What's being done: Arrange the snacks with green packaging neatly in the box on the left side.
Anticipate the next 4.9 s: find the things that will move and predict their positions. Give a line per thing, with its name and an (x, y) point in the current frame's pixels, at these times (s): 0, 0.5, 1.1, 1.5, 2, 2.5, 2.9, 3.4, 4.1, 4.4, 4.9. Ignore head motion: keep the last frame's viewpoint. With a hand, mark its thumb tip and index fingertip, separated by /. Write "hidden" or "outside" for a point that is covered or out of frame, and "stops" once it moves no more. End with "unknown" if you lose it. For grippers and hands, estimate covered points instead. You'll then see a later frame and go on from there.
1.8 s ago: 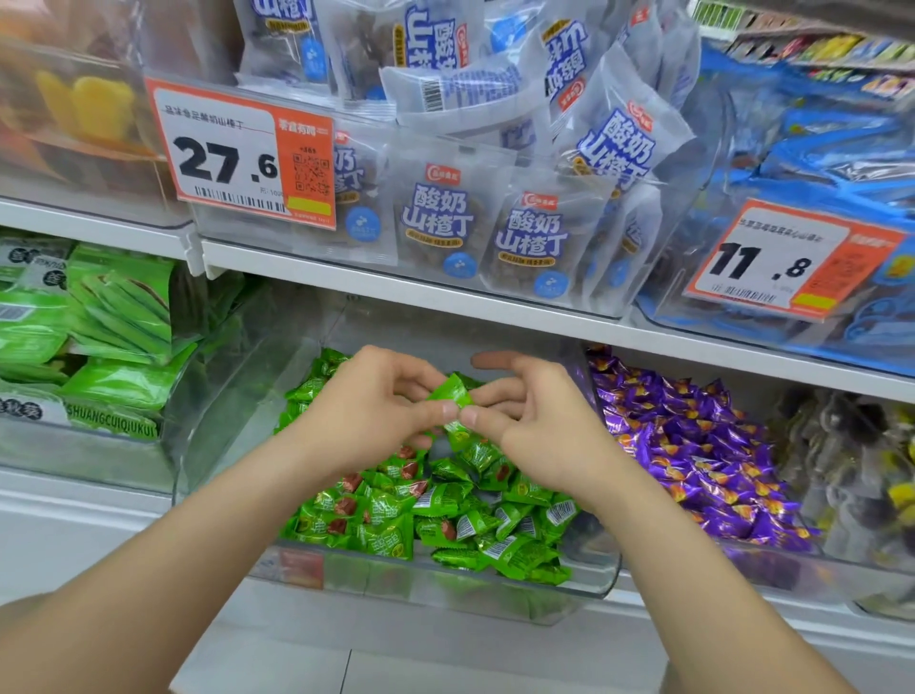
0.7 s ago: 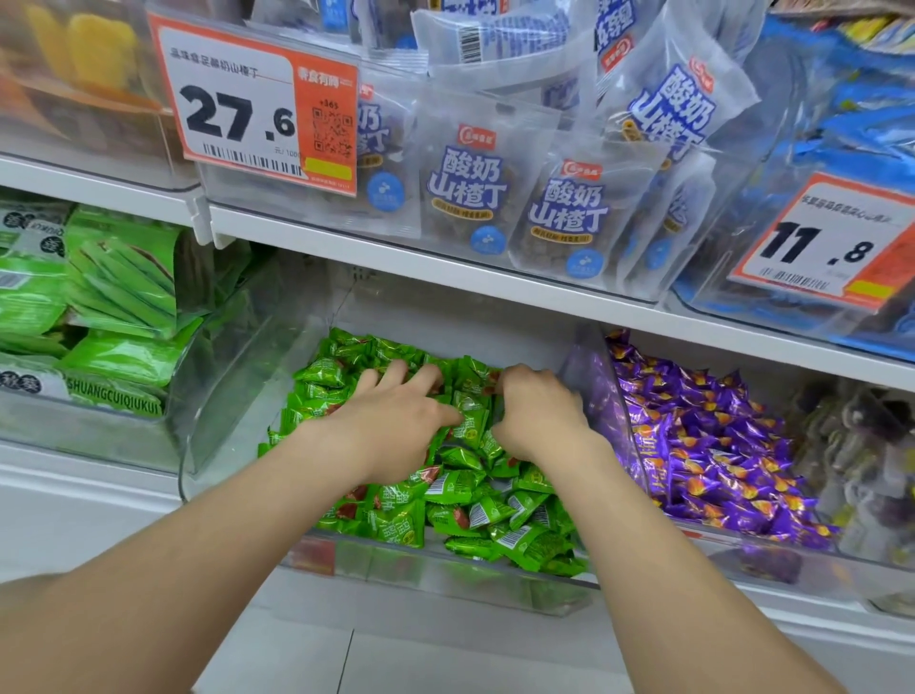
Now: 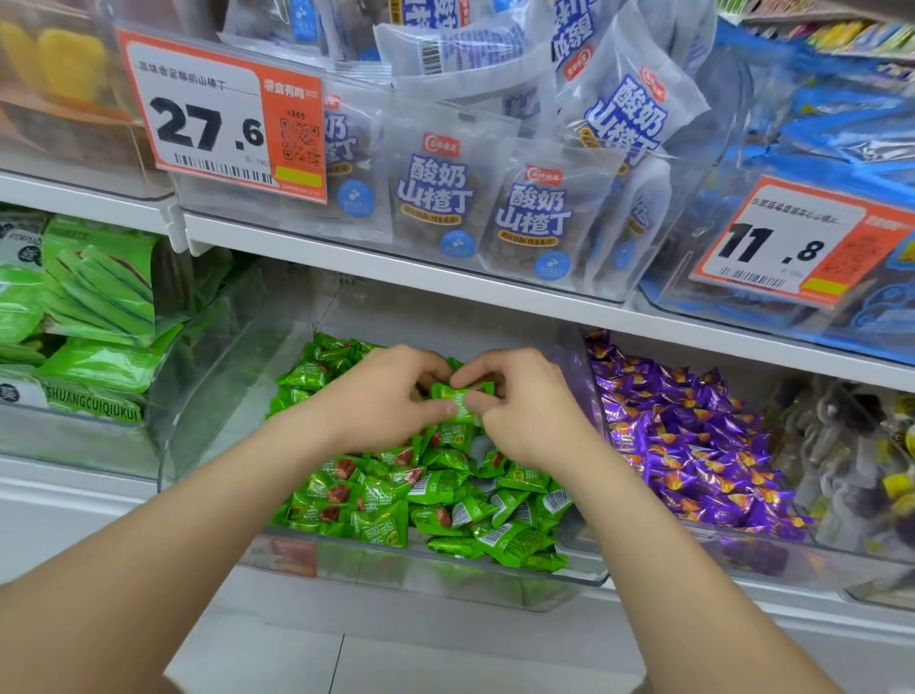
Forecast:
small green snack packet: (460, 403) (443, 416) (436, 414) (443, 413) hidden hidden hidden hidden hidden hidden hidden
small green snack packet: hidden (445, 460) (445, 460) (445, 460) (459, 436) (458, 418) (446, 440) (459, 443) hidden hidden hidden
small green snack packet: (435, 486) (435, 486) (435, 486) (435, 486) (435, 486) (435, 486) (435, 486) (445, 485) (437, 437) (441, 436) hidden
left hand: (455, 406)/(458, 383) (422, 429)/(428, 394) (414, 422)/(417, 406) (408, 424)/(416, 416) (433, 455)/(452, 411) (454, 408)/(443, 382) (409, 422)/(420, 400) (460, 510)/(444, 462) (435, 440)/(434, 429) (383, 432)/(416, 397) (447, 476)/(445, 439)
right hand: (476, 395)/(458, 385) (472, 434)/(452, 415) (455, 434)/(443, 415) (481, 450)/(466, 436) (493, 429)/(474, 415) (453, 417)/(460, 400) (479, 437)/(469, 415) (508, 447)/(473, 433) (492, 466)/(478, 464) (429, 485)/(463, 454) (468, 447)/(472, 453)

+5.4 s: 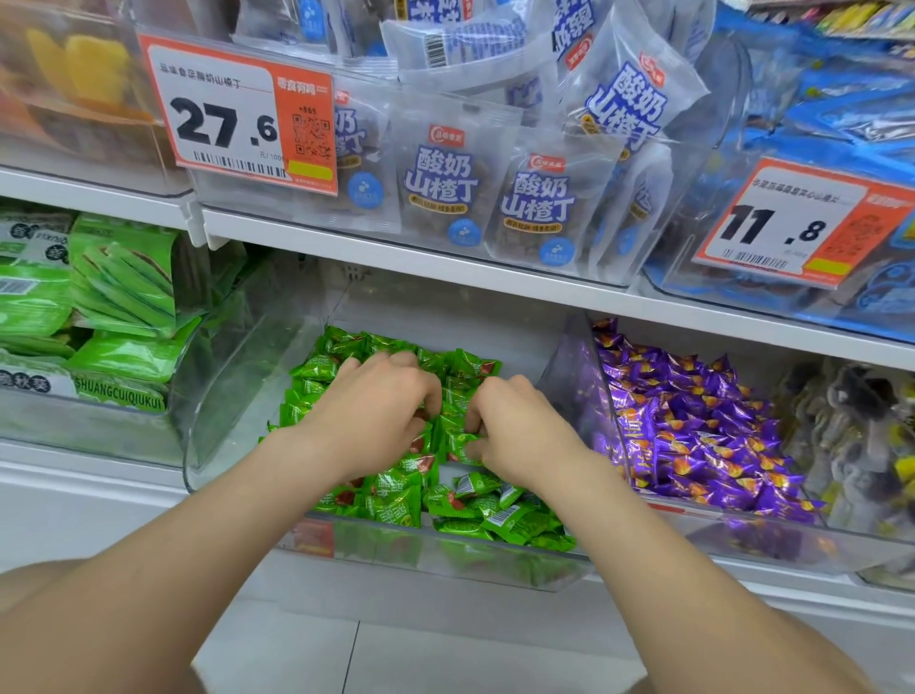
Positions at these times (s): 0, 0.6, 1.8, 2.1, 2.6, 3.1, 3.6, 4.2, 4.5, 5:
small green snack packet: (476, 485) (461, 473) (446, 464) (450, 466) hidden hidden hidden hidden hidden hidden
small green snack packet: hidden hidden (452, 503) (452, 503) (457, 500) (463, 441) (463, 439) (438, 468) (446, 483) (465, 469)
left hand: (429, 415)/(440, 406) (429, 445)/(427, 451) (419, 463)/(412, 448) (441, 465)/(437, 459) (462, 500)/(474, 493) (458, 398)/(453, 399) (453, 416)/(461, 404) (420, 474)/(417, 453) (433, 483)/(427, 475) (459, 530)/(466, 508)
right hand: (469, 451)/(469, 427) (459, 491)/(447, 461) (458, 463)/(451, 442) (458, 475)/(460, 441) (502, 417)/(485, 422) (460, 469)/(449, 410) (460, 425)/(460, 416) (437, 477)/(444, 457) (449, 492)/(457, 464) (474, 516)/(482, 482)

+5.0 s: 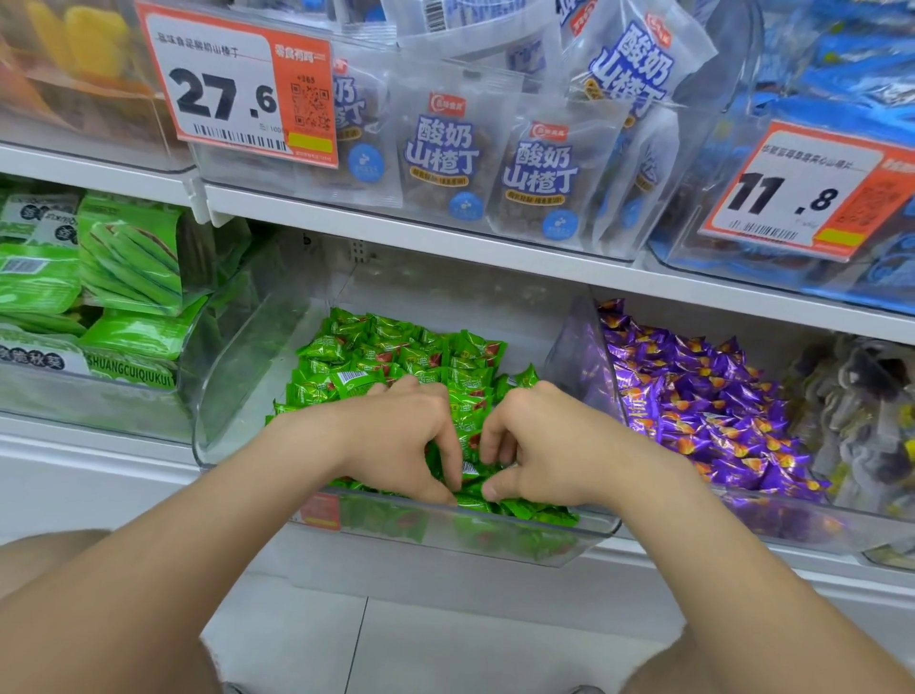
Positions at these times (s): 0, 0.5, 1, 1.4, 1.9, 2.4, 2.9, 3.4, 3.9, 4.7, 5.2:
small green snack packet: (472, 497) (462, 485) (457, 480) (462, 482) (461, 474) (467, 478) (460, 475) (460, 475) hidden hidden hidden
small green snack packet: hidden hidden hidden hidden hidden (511, 493) (510, 431) (502, 417) (458, 490) (452, 488) (450, 489)
left hand: (463, 505)/(469, 484) (438, 472)/(444, 471) (426, 491)/(428, 482) (440, 476)/(426, 465) (467, 496)/(447, 454) (454, 489)/(433, 463) (456, 498)/(466, 437) (456, 498)/(451, 460) (438, 494)/(457, 458) (432, 502)/(437, 470) (438, 498)/(442, 478)
right hand: (477, 491)/(486, 459) (465, 466)/(472, 444) (477, 469)/(482, 467) (469, 471)/(488, 456) (455, 506)/(468, 457) (526, 521)/(504, 472) (497, 456)/(476, 405) (481, 434)/(491, 418) (491, 505)/(464, 483) (479, 509)/(476, 475) (486, 507)/(465, 503)

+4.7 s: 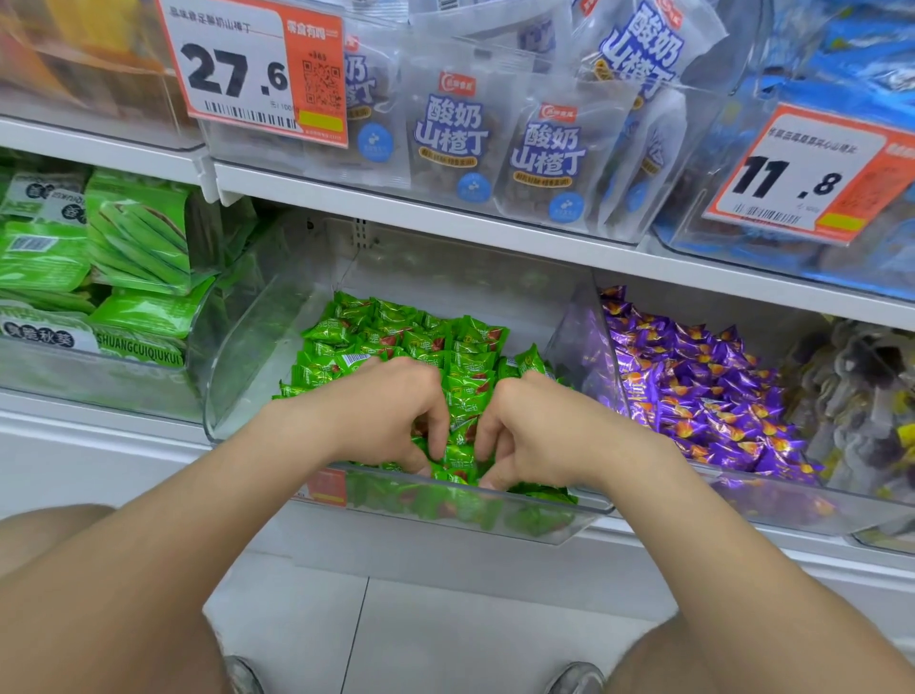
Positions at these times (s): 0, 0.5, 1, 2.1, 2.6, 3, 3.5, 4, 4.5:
small green snack packet: hidden hidden hidden hidden hidden hidden hidden (511, 354) (513, 321)
left hand: (436, 480)/(441, 451) (442, 477)/(446, 457) (445, 433)/(455, 422) (441, 420)/(439, 412) (459, 387)/(469, 364) (475, 377)/(489, 328) (460, 378)/(499, 338) (462, 357)/(486, 322) (516, 330)/(520, 336)
right hand: (481, 487)/(478, 455) (488, 485)/(468, 481) (504, 444)/(482, 425) (472, 454)/(482, 436) (529, 378)/(530, 365) (504, 397)/(509, 374) (516, 387)/(509, 361) (534, 358)/(524, 337) (517, 346)/(522, 342)

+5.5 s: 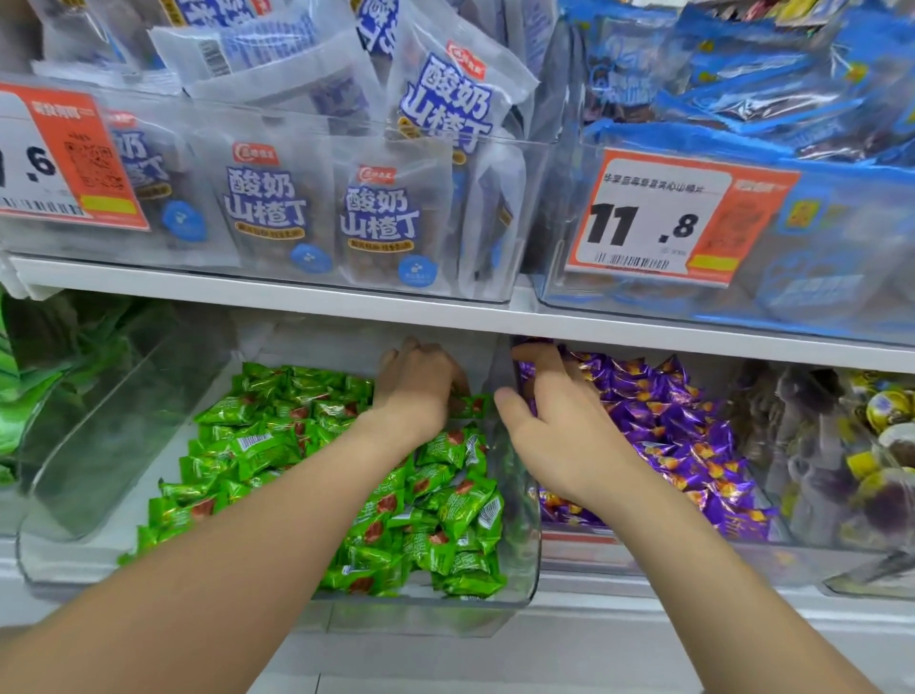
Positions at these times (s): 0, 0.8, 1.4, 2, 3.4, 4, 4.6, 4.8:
small green snack packet: hidden hidden hidden (465, 443) (466, 443) (455, 413) stops
left hand: (456, 395)/(464, 384) (438, 400)/(453, 384) (452, 410)/(453, 391) (446, 388)/(452, 379) (441, 433)/(443, 434) (439, 429)/(450, 404) (445, 409)/(446, 387) (437, 412)/(440, 393)
right hand: (503, 393)/(519, 362) (501, 394)/(516, 361) (498, 395)/(515, 364) (493, 393)/(512, 356) (454, 467)/(446, 424) (445, 422)/(471, 420) (525, 379)/(512, 376) (514, 379)/(503, 376)

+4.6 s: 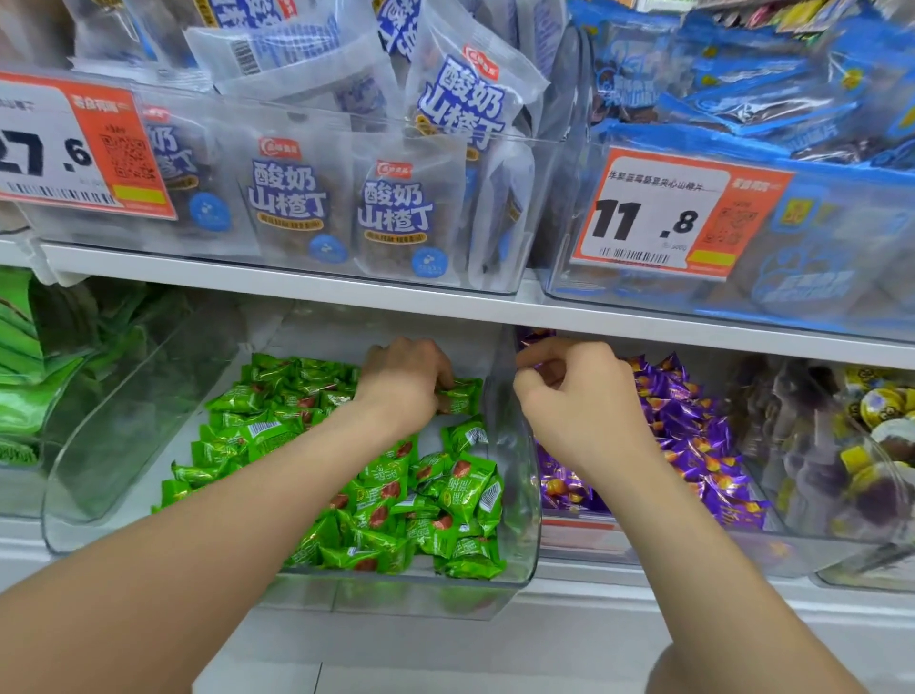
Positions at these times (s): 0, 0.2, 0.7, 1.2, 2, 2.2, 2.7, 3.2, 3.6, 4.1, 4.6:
small green snack packet: (466, 435) (466, 435) (466, 435) (475, 420) (454, 395) (457, 408) (468, 432) (463, 417) (453, 425) (459, 426) (457, 435)
left hand: (450, 402)/(451, 380) (442, 405)/(445, 386) (458, 409)/(454, 387) (479, 435)/(471, 407) (470, 417)/(466, 387) (465, 420)/(460, 395) (469, 447)/(466, 415) (465, 422)/(460, 398) (453, 428)/(449, 403) (462, 436)/(460, 411) (446, 454)/(430, 442)
right hand: (530, 371)/(517, 368) (519, 371)/(508, 368) (524, 379)/(507, 373) (538, 378)/(516, 376) (472, 376)/(472, 369) (537, 342)/(534, 360) (552, 354)/(559, 376) (545, 356)/(528, 356) (541, 360)/(521, 350) (532, 368)/(514, 358) (532, 372)/(512, 360)

